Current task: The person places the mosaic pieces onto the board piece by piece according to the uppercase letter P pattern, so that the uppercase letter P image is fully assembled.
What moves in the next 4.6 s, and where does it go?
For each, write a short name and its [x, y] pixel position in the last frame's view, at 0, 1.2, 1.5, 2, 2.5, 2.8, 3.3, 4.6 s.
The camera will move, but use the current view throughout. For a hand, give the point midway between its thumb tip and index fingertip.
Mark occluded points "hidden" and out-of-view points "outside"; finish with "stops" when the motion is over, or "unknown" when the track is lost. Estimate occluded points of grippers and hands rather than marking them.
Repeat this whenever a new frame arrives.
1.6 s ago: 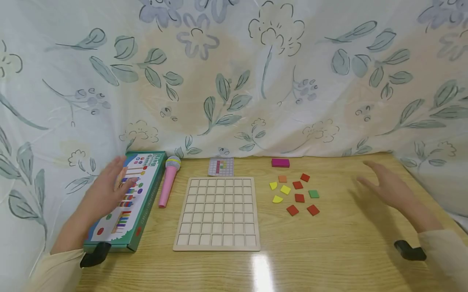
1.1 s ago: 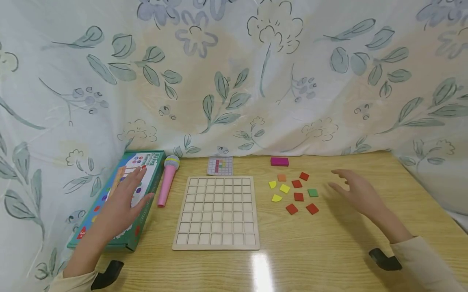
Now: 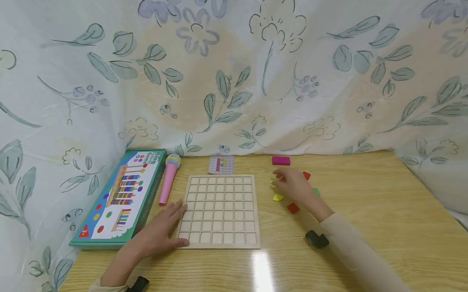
yellow quarter-circle tile: [273, 183] [270, 182] [266, 183] [245, 185] [230, 187] stops
right hand: [275, 179] [270, 180] [266, 177] [243, 178] [228, 181] [226, 183] [233, 178] [280, 172]

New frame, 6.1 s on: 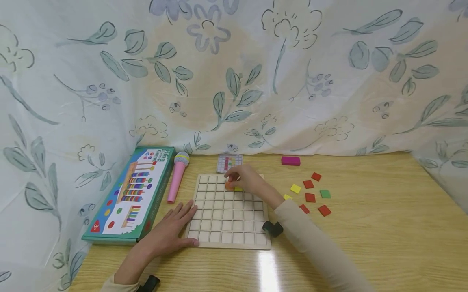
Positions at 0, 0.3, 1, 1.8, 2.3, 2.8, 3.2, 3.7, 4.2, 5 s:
red square tile: [316, 176] [316, 176] [316, 176] [316, 175] [317, 177] [303, 171] [278, 174] [249, 179] [228, 185] [220, 186]
right hand: [228, 182] [228, 183] [258, 171] [316, 173] [317, 173] [304, 167] [278, 171] [247, 176] [224, 181] [217, 184]

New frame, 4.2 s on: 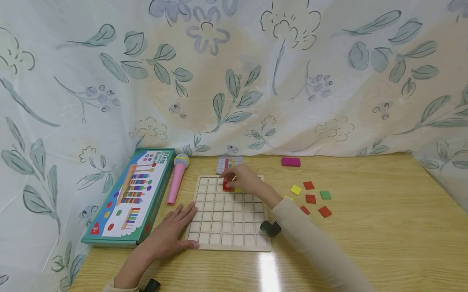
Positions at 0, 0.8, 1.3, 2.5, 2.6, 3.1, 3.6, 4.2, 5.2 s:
red square tile: [309, 185] [309, 185] [309, 185] [312, 184] [312, 184] [310, 183] [285, 183] [251, 188] [219, 196]
right hand: [224, 183] [217, 185] [222, 184] [312, 184] [312, 184] [309, 180] [285, 179] [249, 184] [216, 192]

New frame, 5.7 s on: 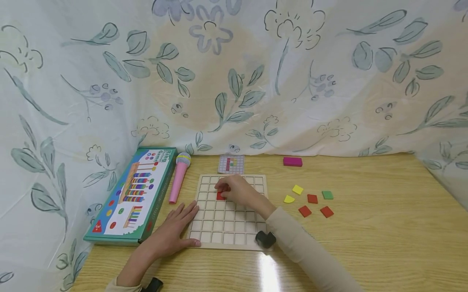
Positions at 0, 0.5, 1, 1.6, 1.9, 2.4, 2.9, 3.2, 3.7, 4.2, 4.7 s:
red square tile: [312, 198] [312, 198] [312, 198] [312, 199] [313, 198] [298, 192] [263, 192] [238, 197] [222, 204] stops
right hand: [219, 192] [251, 183] [301, 188] [312, 199] [312, 198] [297, 190] [261, 188] [237, 192] [218, 198] [218, 201] [247, 192]

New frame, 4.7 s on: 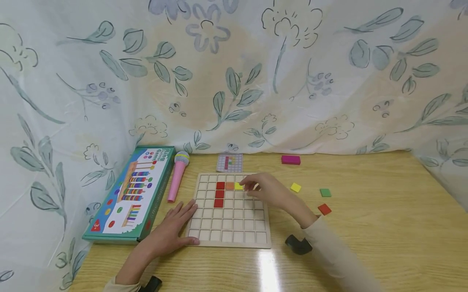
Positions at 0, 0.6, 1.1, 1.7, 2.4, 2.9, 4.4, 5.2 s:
red square tile: [303, 209] [303, 209] [301, 209] [291, 206] [255, 204] [229, 208] [218, 213] [218, 213]
right hand: [245, 191] [296, 196] [300, 210] [290, 202] [252, 201] [225, 204] [251, 200] [323, 210]

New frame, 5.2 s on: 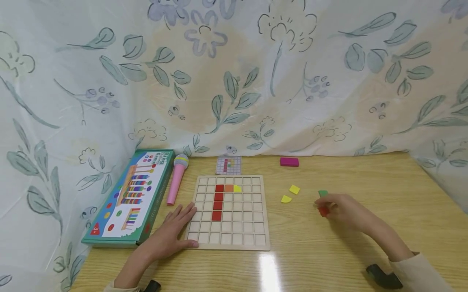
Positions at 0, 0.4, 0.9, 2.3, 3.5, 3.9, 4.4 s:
red square tile: [323, 211] [318, 211] [286, 207] [216, 224] stops
right hand: [322, 212] [314, 211] [285, 204] [213, 220] [216, 220] [263, 199] [324, 194]

